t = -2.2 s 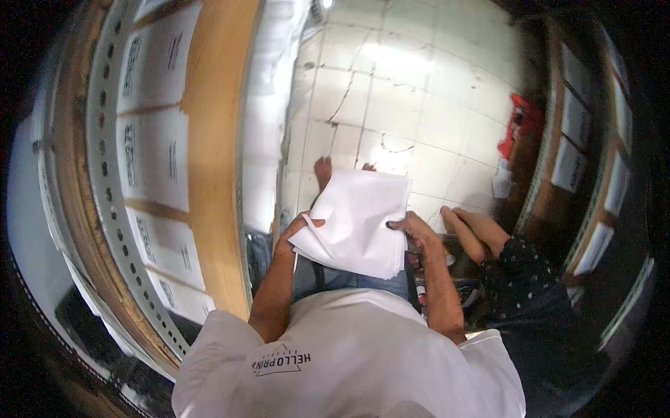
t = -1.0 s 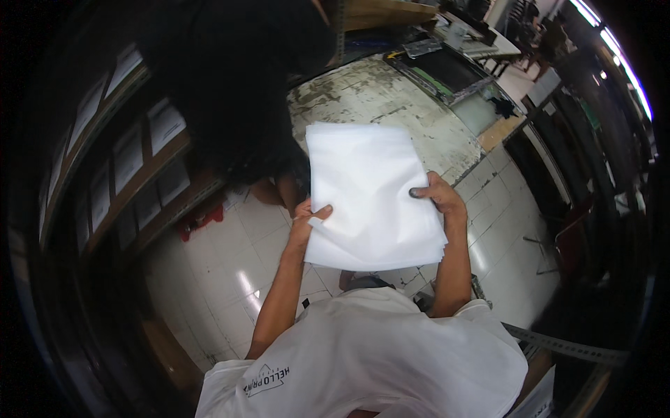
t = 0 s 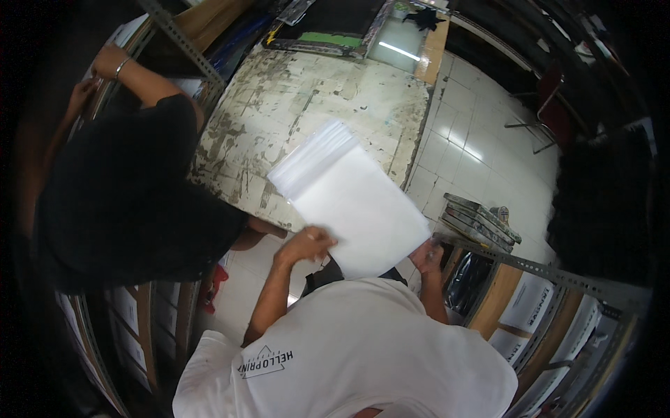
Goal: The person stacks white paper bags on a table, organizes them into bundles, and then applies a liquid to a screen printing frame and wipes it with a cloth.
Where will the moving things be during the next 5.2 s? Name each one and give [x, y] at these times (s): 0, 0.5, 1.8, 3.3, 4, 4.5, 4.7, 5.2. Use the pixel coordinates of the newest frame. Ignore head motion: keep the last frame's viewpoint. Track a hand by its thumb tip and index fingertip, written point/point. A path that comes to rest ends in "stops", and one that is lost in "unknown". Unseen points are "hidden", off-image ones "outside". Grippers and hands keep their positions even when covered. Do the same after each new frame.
stack of white paper bags: [351, 201] [357, 197] [363, 151] [268, 137] [271, 130] stops
left hand: [336, 241]/[328, 241] [321, 182]/[299, 152] [312, 180]/[303, 162] [266, 172]/[259, 186] [295, 174]/[277, 161] [295, 191]/[282, 163] stops
right hand: [436, 242]/[416, 229] [403, 228]/[411, 221] [416, 183]/[426, 176] [277, 84]/[275, 63] [311, 139]/[313, 116] [419, 216]/[432, 200] [437, 232]/[453, 223] [429, 249]/[444, 238]

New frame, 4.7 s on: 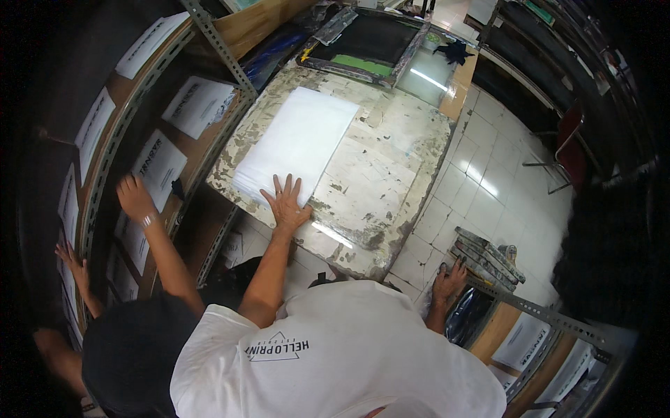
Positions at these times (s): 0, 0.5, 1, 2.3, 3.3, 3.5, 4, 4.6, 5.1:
left hand: [307, 209]/[297, 180] [308, 207]/[298, 180] [366, 246]/[376, 226] [365, 230]/[372, 205] [358, 246]/[372, 221] [359, 235]/[364, 207] [355, 231]/[361, 204] [347, 227]/[360, 200] [346, 222]/[357, 196]
right hand: [442, 265]/[458, 257] [432, 280]/[447, 271] [391, 334]/[403, 338] [345, 382]/[343, 387] [403, 363]/[416, 364] [404, 366]/[413, 365] [406, 363]/[418, 372] [371, 410]/outside [373, 409]/[368, 409]

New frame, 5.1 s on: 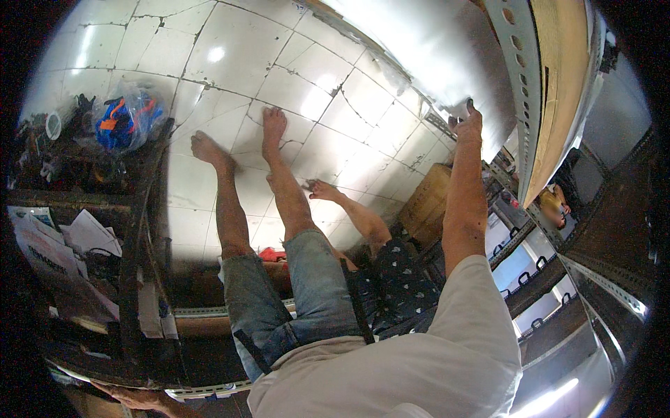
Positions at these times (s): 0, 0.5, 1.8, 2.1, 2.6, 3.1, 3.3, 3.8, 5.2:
stack of white paper bags: [445, 73] [445, 73] [451, 78] [407, 122] [335, 411] hidden outside [83, 308] hidden
left hand: [123, 394]/[95, 378] [125, 386]/[94, 380] [107, 382]/[87, 373] [103, 364]/[88, 361] [131, 400]/[84, 386] unknown
right hand: [467, 101]/[465, 108] [478, 98]/[471, 104] [484, 97]/[484, 91] [452, 165]/[455, 150] outside unknown

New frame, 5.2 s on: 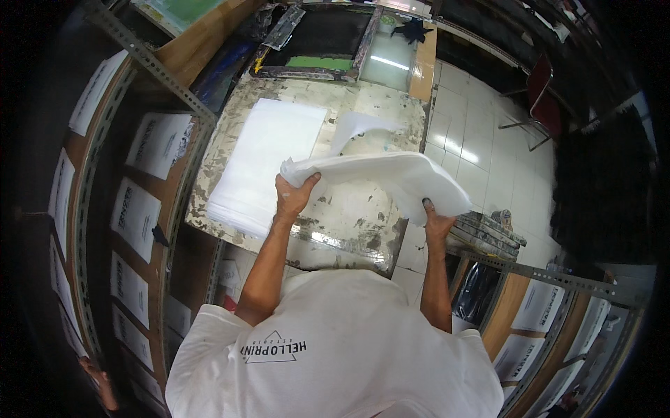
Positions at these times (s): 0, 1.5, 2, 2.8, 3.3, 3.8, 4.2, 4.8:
stack of white paper bags: [375, 178] [275, 132] [271, 152] stops
left hand: [318, 176]/[313, 166] [248, 171]/[240, 173] [252, 175]/[239, 185] [305, 183]/[289, 165] [377, 254]/[392, 221] [371, 244]/[389, 206] [369, 214]/[395, 193] [370, 235]/[392, 203]
right hand: [423, 202]/[436, 191] [315, 78]/[319, 55] [374, 176]/[377, 155] [396, 327]/[409, 324] [364, 360]/[367, 364] [401, 390]/[395, 390] [405, 397]/[402, 397] [407, 396]/[406, 396]

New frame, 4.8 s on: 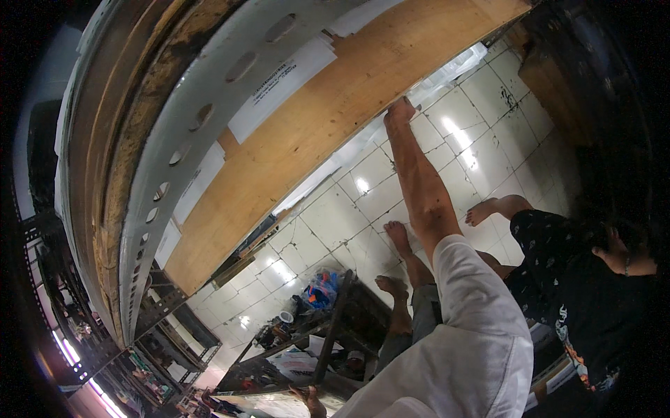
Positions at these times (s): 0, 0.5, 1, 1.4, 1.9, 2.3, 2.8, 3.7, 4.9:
stack of white paper bags: hidden hidden [385, 139] [411, 218] outside outside outside [291, 410] [319, 376]
left hand: [312, 384]/[288, 383] [312, 385]/[288, 385] [313, 380]/[289, 379] [311, 366]/[284, 370] outside outside outside outside [337, 396]/[346, 395]
right hand: [394, 93]/[394, 91] [399, 76]/[390, 67] [406, 128]/[407, 118] [432, 242]/[433, 230] outside outside outside [256, 375]/[260, 375] [290, 376]/[287, 373]

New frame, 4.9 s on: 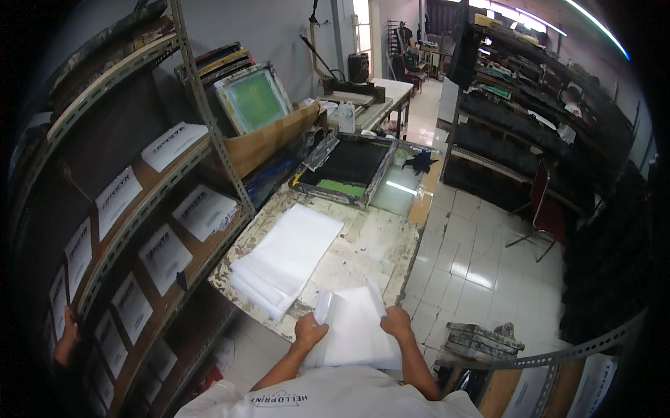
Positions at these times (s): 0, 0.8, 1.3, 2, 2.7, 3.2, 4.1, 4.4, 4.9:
stack of white paper bags: [354, 329] [349, 302] [331, 277] [296, 252] [289, 250] [289, 250] hidden hidden hidden
left hand: [326, 325]/[316, 321] [310, 323]/[299, 312] [294, 294]/[293, 291] [283, 265]/[275, 276] [303, 277]/[300, 265] [295, 279]/[294, 264] [410, 407]/[431, 409] outside unknown
right hand: [383, 320]/[387, 315] [400, 306]/[407, 299] [376, 247]/[379, 245] [332, 236]/[334, 222] [376, 325]/[384, 315] [406, 379]/[416, 373] outside outside outside

